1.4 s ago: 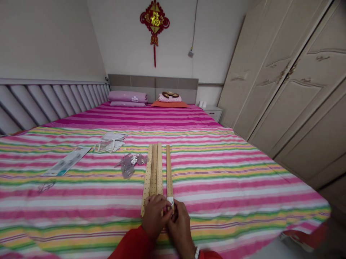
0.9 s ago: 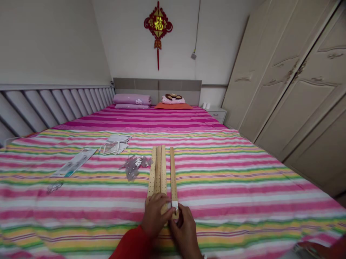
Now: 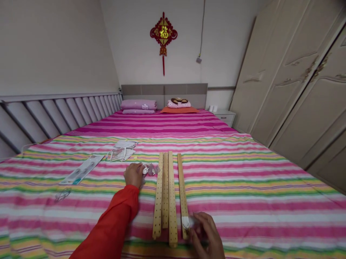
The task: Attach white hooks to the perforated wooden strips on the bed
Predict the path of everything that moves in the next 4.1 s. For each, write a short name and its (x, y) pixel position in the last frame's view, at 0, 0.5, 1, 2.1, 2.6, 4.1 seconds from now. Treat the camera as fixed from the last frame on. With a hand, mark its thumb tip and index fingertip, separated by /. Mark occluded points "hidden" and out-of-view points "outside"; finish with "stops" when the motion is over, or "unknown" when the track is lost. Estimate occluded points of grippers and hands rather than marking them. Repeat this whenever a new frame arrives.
white hook: (145, 170) (167, 191) (183, 203) stops
left hand: (143, 166)/(143, 166) (168, 191)/(166, 191) (183, 201)/(183, 198) (180, 205)/(182, 198) (182, 205)/(185, 203) (180, 211)/(183, 201)
right hand: (193, 228)/(191, 216) (184, 204)/(183, 202) (185, 199)/(186, 198) (185, 199)/(187, 199) (186, 200)/(189, 201) (188, 198)/(190, 204)

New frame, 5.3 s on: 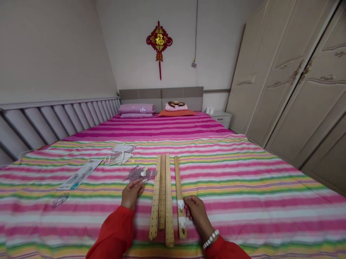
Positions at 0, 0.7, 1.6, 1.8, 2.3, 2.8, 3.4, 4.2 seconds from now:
white hook: (143, 180) (171, 203) (181, 204) (184, 197) (180, 191) stops
left hand: (143, 182)/(141, 181) (168, 206)/(167, 201) (183, 211)/(181, 210) (179, 199)/(177, 197) (180, 191)/(178, 186) (176, 193)/(180, 189) (177, 191)/(182, 190) (177, 193)/(182, 192)
right hand: (185, 197)/(187, 204) (182, 203)/(180, 199) (183, 203)/(184, 204) (186, 195)/(186, 197) (180, 189)/(182, 190) (180, 186)/(181, 189) (181, 188)/(183, 190) (181, 188)/(185, 192)

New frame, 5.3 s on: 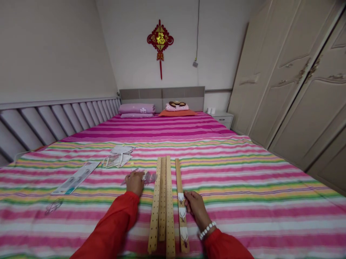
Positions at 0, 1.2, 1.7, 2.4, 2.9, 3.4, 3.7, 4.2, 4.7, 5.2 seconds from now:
white hook: hidden (144, 178) (180, 196) (180, 186) (180, 184) (180, 184) (179, 184) (180, 185) stops
left hand: (141, 180)/(145, 175) (144, 179)/(142, 181) (180, 194)/(176, 196) (180, 183)/(178, 182) (176, 182)/(178, 182) (176, 183)/(178, 183) (176, 185)/(179, 183) (177, 185)/(180, 188) (177, 186)/(179, 187) (175, 188)/(180, 185)
right hand: (185, 190)/(187, 200) (185, 191)/(187, 199) (186, 193)/(185, 193) (181, 182)/(180, 183) (181, 181)/(182, 183) (181, 181)/(182, 183) (181, 181)/(182, 183) (181, 180)/(183, 183) (180, 183)/(184, 185) (181, 180)/(184, 187)

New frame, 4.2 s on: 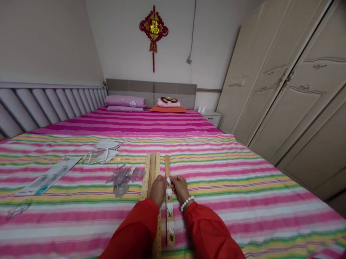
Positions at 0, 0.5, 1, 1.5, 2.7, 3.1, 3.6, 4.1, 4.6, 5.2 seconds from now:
white hook: (169, 181) (167, 182) (168, 183) (171, 192) stops
white hook: hidden hidden hidden hidden hidden hidden (135, 176) (136, 193) (137, 190) (137, 190)
left hand: (165, 181)/(169, 184) (166, 182)/(168, 183) (164, 184)/(169, 181) (162, 188)/(168, 184) (132, 169)/(134, 170) (126, 165)/(127, 163) (128, 169)/(129, 167) (130, 188)/(134, 184) (130, 188)/(134, 183) (151, 176)/(148, 173)
right hand: (170, 176)/(172, 179) (169, 179)/(172, 181) (169, 176)/(173, 182) (170, 176)/(172, 184) (174, 183)/(175, 193) stops

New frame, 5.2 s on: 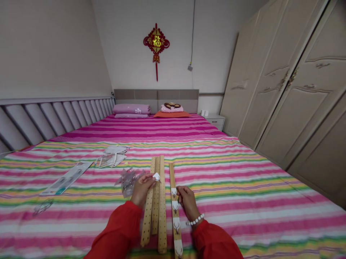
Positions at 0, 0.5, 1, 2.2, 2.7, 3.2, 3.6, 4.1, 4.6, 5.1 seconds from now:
white hook: (156, 177) (172, 180) stops
white hook: (143, 191) (143, 191) (143, 191) (143, 191) (143, 191) (143, 191) (143, 191) (160, 181) (180, 177) (178, 179)
left hand: (155, 177)/(153, 175) (174, 179)/(172, 178) (171, 179)/(173, 176) (172, 183)/(175, 182) (171, 184)/(175, 181) (148, 185)/(152, 179) (138, 194)/(141, 194) (159, 180)/(158, 178) (175, 178)/(180, 178) (176, 181)/(180, 181)
right hand: (178, 185)/(178, 192) (177, 180)/(178, 185) (175, 178)/(175, 181) (173, 179)/(176, 182) unknown

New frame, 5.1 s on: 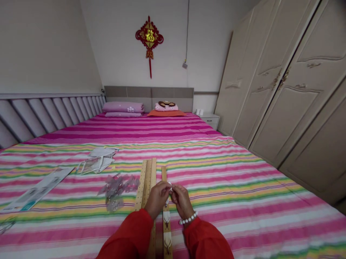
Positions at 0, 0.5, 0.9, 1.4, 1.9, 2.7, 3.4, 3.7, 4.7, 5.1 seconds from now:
white hook: (170, 186) (168, 181) (164, 176) stops
left hand: (168, 189)/(173, 188) (169, 180)/(168, 177) (163, 175)/(163, 173) (161, 176)/(165, 175) (162, 177)/(165, 178) (164, 178)/(165, 181) (161, 182)/(166, 177) (135, 187)/(138, 184) (113, 211)/(113, 210) (116, 216)/(121, 214)
right hand: (173, 185)/(173, 190) (171, 180)/(171, 185) (166, 174)/(169, 180) (166, 175)/(169, 179) (166, 175)/(169, 179) (164, 176)/(169, 180) (168, 173)/(169, 183) (169, 176)/(170, 186) (169, 188)/(172, 195) (167, 189)/(170, 196)

